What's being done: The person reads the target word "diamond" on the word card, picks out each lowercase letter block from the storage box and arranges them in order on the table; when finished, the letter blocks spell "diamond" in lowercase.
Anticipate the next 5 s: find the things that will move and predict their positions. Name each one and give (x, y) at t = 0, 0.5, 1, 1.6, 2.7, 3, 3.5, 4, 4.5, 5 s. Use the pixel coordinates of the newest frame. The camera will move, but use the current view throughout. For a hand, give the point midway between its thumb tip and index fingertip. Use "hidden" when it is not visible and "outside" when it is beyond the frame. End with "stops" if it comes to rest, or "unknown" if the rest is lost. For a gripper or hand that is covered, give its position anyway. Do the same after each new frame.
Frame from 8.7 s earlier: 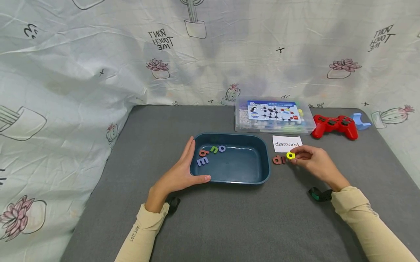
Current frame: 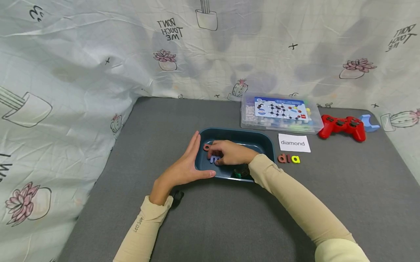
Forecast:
purple letter m block: (214, 159) (216, 151) (219, 146) (233, 140) (257, 135) (263, 134) (276, 138) (287, 142) (297, 147) (309, 150)
right hand: (210, 163) (210, 155) (214, 148) (229, 139) (256, 132) (263, 134) (278, 137) (289, 141) (300, 145) (310, 149)

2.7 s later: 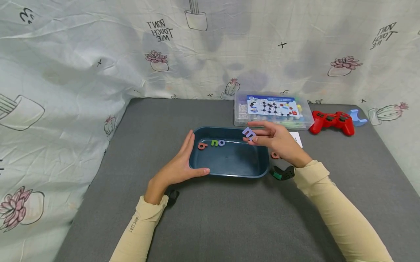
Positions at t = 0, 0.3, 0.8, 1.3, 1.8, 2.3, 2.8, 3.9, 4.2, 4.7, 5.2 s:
purple letter m block: (249, 134) (255, 132) (267, 136) (278, 139) (288, 144) (300, 146) (302, 150) (298, 155) stops
right hand: (249, 131) (255, 132) (269, 135) (280, 138) (291, 142) (301, 145) (304, 147) (299, 155) (299, 155) (300, 151) (314, 133)

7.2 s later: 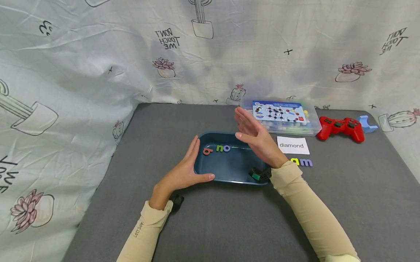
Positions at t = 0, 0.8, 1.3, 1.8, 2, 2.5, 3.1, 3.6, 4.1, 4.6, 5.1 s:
purple letter o block: (227, 148) (227, 148) (229, 152) (229, 159) (229, 160) (230, 160) (230, 153) (236, 142) (250, 137) (267, 139) (278, 143)
right hand: (237, 121) (222, 143) (225, 152) (226, 156) (225, 158) (227, 161) (228, 153) (231, 141) (245, 137) (262, 140) (275, 144)

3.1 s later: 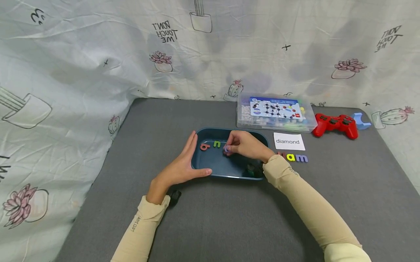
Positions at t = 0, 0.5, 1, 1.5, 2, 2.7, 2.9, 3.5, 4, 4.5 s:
purple letter o block: (227, 149) (233, 137) (248, 132) (265, 134) (276, 139) (292, 143) (299, 144) (312, 149) (316, 155) (313, 158)
right hand: (225, 149) (228, 137) (242, 133) (260, 136) (273, 140) (290, 145) (296, 146) (310, 150) (315, 157) (314, 161)

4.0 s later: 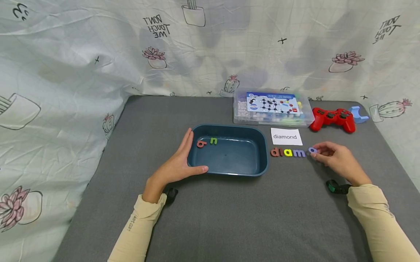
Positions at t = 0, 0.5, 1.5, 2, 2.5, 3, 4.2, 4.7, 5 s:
right hand: (312, 153) (311, 157) (311, 156) (310, 156) (314, 133) (310, 105) (231, 105) (209, 129) (209, 138)

